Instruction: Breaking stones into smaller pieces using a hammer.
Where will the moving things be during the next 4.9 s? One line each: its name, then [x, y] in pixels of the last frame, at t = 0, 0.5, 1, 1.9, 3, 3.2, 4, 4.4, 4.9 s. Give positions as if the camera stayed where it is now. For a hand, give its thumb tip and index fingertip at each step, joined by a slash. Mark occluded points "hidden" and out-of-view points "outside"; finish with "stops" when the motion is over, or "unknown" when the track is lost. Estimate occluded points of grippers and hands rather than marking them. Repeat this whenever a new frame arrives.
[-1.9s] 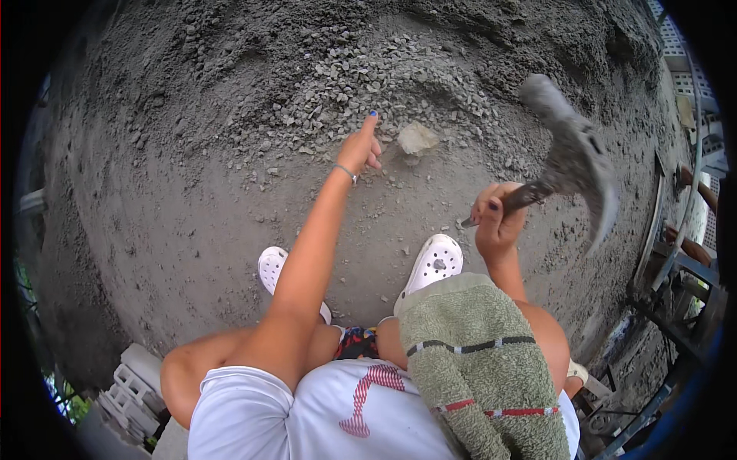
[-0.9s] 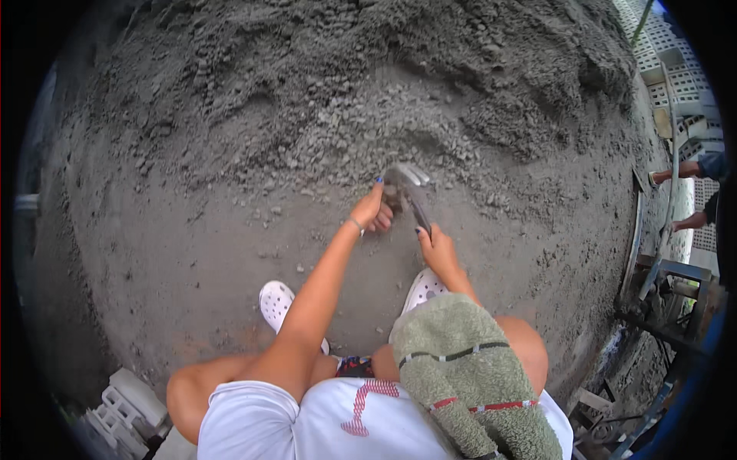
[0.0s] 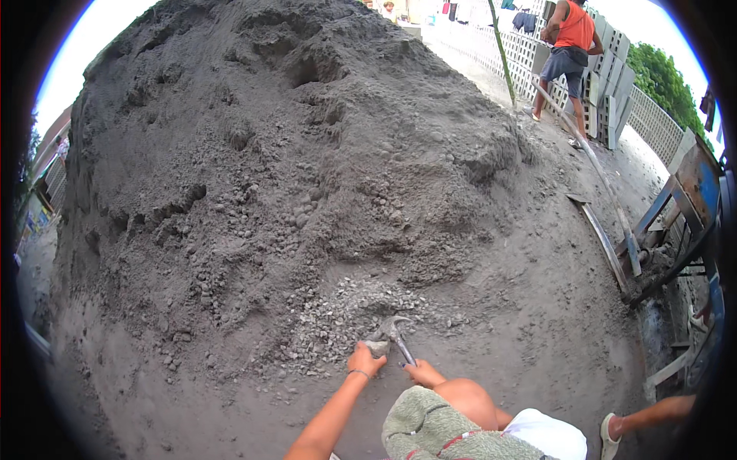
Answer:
claw hammer with dark handle: [401, 343] [423, 338] [425, 320] hidden [414, 331] [412, 332] [414, 333] stops
fist-sized grey stone: [378, 347] [378, 351] hidden hidden [387, 356] [386, 361] hidden hidden hidden
left hand: [386, 358]/[362, 348] [362, 363]/[372, 345] [390, 359]/[390, 340] [376, 375]/[385, 351] [381, 369]/[380, 347] [383, 371]/[382, 346] [380, 372]/[381, 349] [379, 366]/[380, 352] [380, 372]/[379, 349]
right hand: [403, 364]/[408, 369] [423, 356]/[431, 356] [453, 327]/[453, 325] [407, 338]/[413, 333] [430, 325]/[431, 324] stops

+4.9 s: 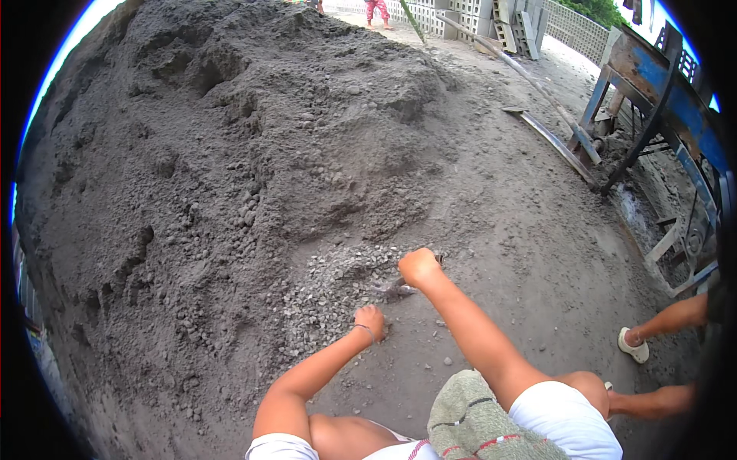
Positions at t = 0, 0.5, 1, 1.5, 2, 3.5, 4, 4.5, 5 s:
claw hammer with dark handle: [402, 287] [402, 287] [400, 286] [400, 288] [398, 289] [400, 285] [399, 286] [434, 314] [422, 282]
fist-sized grey stone: hidden hidden hidden hidden hidden hidden hidden [376, 321] [381, 304]
left hand: [383, 336]/[372, 315] [380, 330]/[374, 317] [380, 333]/[374, 319] [381, 334]/[375, 320] [381, 334]/[375, 319] [393, 324]/[381, 310] [383, 338]/[373, 321] [387, 331]/[368, 311] [387, 316]/[370, 301]
right hand: [410, 274]/[412, 272] [408, 273]/[410, 272] [407, 273]/[409, 272] [407, 275]/[409, 272] [405, 274]/[406, 272] [406, 275]/[408, 270] [423, 274]/[421, 271] [457, 329]/[462, 326] [443, 305]/[452, 306]

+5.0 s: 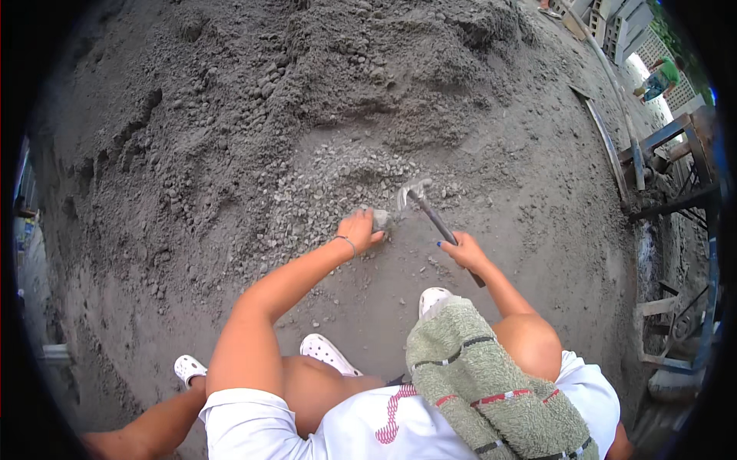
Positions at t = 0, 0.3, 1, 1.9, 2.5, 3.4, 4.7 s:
claw hammer with dark handle: [428, 213] [431, 173] [383, 225] [463, 184] [420, 183] [390, 223] [502, 131]
fist-sized grey stone: [379, 220] [372, 221] [364, 222] [364, 222] [364, 222] [364, 222] [361, 227]
left hand: [381, 235]/[368, 213] [364, 234]/[352, 201] [317, 257]/[301, 266] [315, 258]/[297, 266] [306, 257]/[293, 266] [308, 258]/[293, 267] [356, 241]/[351, 212]
right hand: [442, 245]/[449, 250] [448, 213]/[453, 226] [410, 246]/[422, 245] [443, 217]/[438, 224] [415, 230]/[421, 235] [412, 244]/[428, 255] [486, 199]/[464, 207]

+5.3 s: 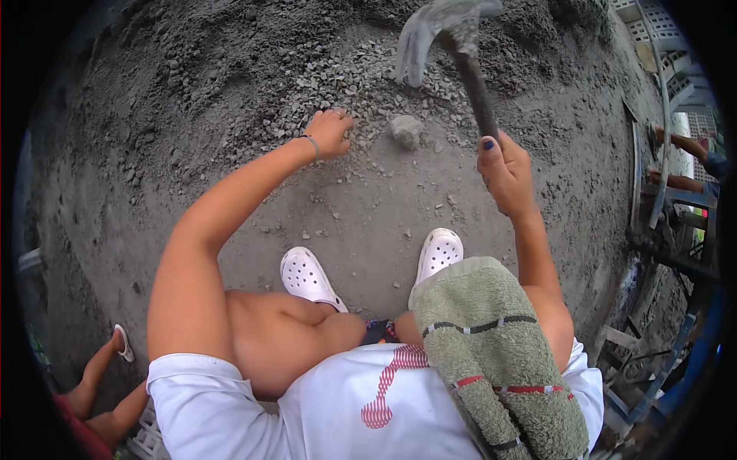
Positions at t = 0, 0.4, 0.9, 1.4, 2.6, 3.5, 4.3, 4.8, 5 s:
claw hammer with dark handle: [473, 83] [423, 149] [454, 126] [466, 108] [420, 156] [617, 105] [589, 157] [412, 167] [406, 168]
left hand: [345, 141]/[350, 127] [354, 144]/[358, 130] [348, 140]/[354, 131] [384, 138]/[393, 111] [343, 160]/[361, 143] [353, 153]/[367, 142] [354, 152]/[365, 144] [342, 139]/[344, 133] [372, 121]/[358, 120]
right hand: [473, 142]/[478, 161] [445, 178]/[458, 191] [454, 162]/[461, 170] [465, 166]/[478, 174] [437, 184]/[443, 199] [593, 164]/[542, 155] [574, 179]/[520, 155] [426, 183]/[438, 200] [423, 187]/[433, 204]

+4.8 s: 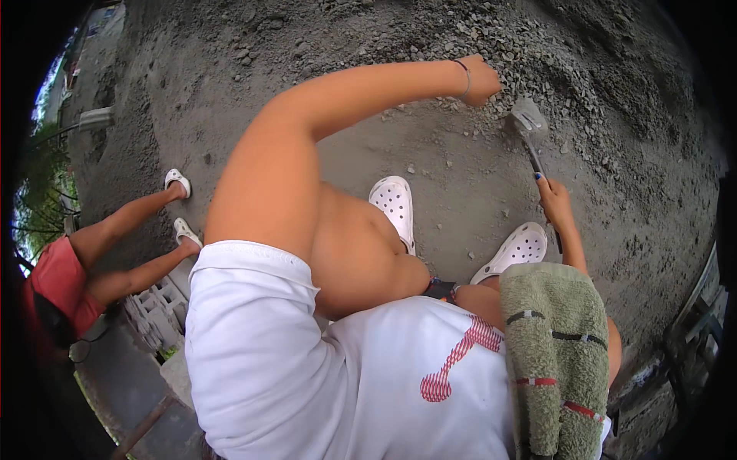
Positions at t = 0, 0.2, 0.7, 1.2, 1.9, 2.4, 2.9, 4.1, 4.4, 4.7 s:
claw hammer with dark handle: [532, 152] [527, 150] [543, 143] [618, 132] [600, 167] [588, 176] [613, 171] [618, 205] [580, 157] [593, 177]
fist-sized grey stone: [524, 116] [524, 116] [524, 116] [540, 125] [532, 121] [530, 126] [532, 126] [542, 126] stops
left hand: [482, 95]/[484, 91] [523, 91]/[510, 84] [485, 109]/[476, 112] [523, 145]/[544, 108] [539, 137]/[541, 109] [529, 142]/[525, 107] [535, 141]/[525, 109] [545, 141]/[534, 109] stops
right hand: [539, 173]/[541, 195] [535, 176]/[535, 196] [548, 175]/[545, 194] [607, 159]/[598, 169] [594, 194]/[589, 210] [581, 200]/[571, 216] [604, 200]/[590, 214] [593, 206]/[587, 206] [573, 187]/[571, 200] [579, 192]/[579, 199]

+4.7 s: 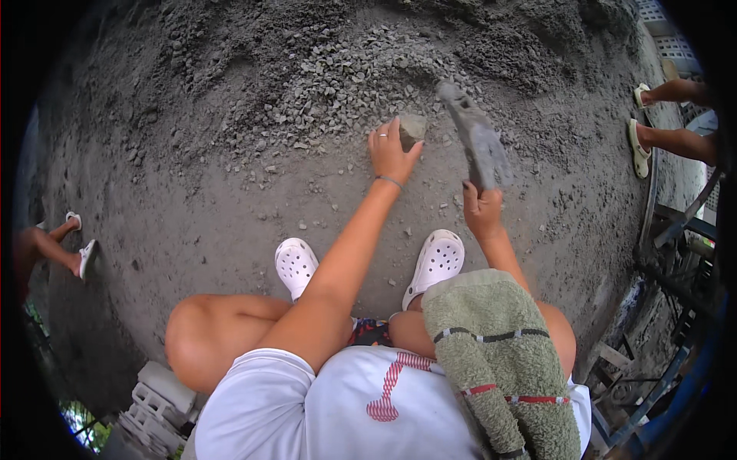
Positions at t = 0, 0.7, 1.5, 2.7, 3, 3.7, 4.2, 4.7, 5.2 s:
claw hammer with dark handle: [476, 161] [441, 158] [558, 216] [516, 189] [569, 174] [532, 197] [568, 195] [517, 203] [509, 204]
fist-sized grey stone: [411, 131] [415, 125] [408, 125] [410, 125] [414, 125] [414, 125] [398, 137] stops
left hand: [419, 144]/[398, 118] [418, 137]/[400, 112] [402, 137]/[396, 106] [407, 137]/[398, 107] [410, 138]/[403, 109] [412, 138]/[403, 108] [398, 149]/[387, 121] stops
right hand: [464, 185]/[470, 189] [450, 187]/[454, 201] [542, 210]/[539, 217] [509, 208]/[507, 198] [554, 176]/[554, 178] [513, 205]/[517, 202] [544, 248]/[539, 218] [503, 225]/[497, 238] [497, 228]/[491, 241]

